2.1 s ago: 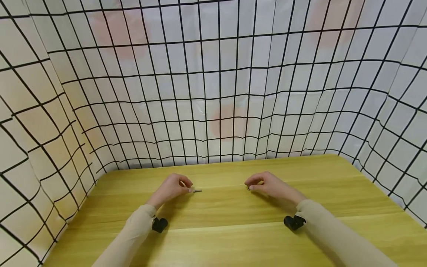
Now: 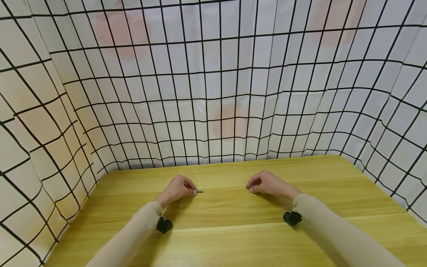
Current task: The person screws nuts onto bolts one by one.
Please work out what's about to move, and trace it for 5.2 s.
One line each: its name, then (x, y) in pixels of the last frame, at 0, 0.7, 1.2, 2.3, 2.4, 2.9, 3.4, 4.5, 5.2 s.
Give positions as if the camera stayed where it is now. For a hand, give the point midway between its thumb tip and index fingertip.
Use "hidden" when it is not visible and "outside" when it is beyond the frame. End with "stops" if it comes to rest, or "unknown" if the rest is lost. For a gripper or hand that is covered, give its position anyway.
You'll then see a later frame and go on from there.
small metal bolt: (199, 191) (200, 189) (201, 187) (204, 177) (204, 177) (203, 175) (200, 170) (198, 169) (197, 166)
small metal nut: (249, 189) (249, 189) (249, 189) (248, 188) (248, 189) (249, 188) (248, 186) (242, 177) (239, 170)
left hand: (205, 190) (205, 189) (206, 186) (210, 177) (210, 177) (208, 175) (206, 170) (205, 169) (204, 167)
right hand: (255, 187) (255, 187) (256, 187) (255, 187) (255, 187) (256, 187) (255, 185) (249, 177) (246, 171)

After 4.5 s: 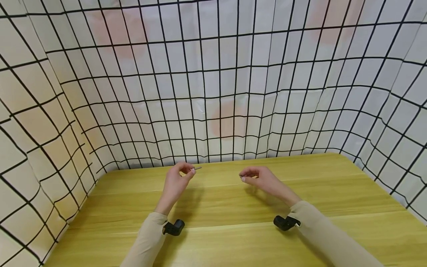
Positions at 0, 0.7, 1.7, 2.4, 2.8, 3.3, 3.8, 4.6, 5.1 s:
small metal bolt: (197, 168) (196, 165) (199, 160) (200, 157) (202, 156) (204, 155) (206, 155) (211, 154) (212, 154)
small metal nut: (241, 176) (238, 170) (238, 162) (236, 157) (234, 155) (232, 154) (228, 152) (222, 151) (218, 152)
left hand: (204, 168) (203, 166) (205, 161) (206, 157) (207, 157) (211, 156) (212, 155) (216, 153) (216, 154)
right hand: (248, 176) (245, 170) (245, 163) (244, 159) (242, 157) (239, 156) (235, 154) (229, 152) (226, 153)

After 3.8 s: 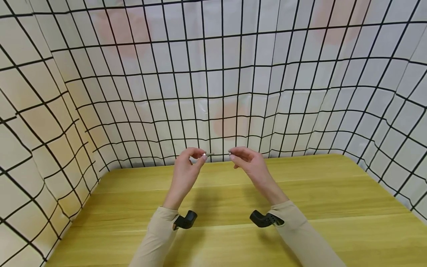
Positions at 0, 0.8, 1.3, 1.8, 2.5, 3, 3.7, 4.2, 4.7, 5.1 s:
small metal nut: (230, 152) (224, 151) (220, 152) (219, 153) (220, 155) stops
right hand: (237, 154) (232, 152) (228, 153) (228, 153) (228, 156) stops

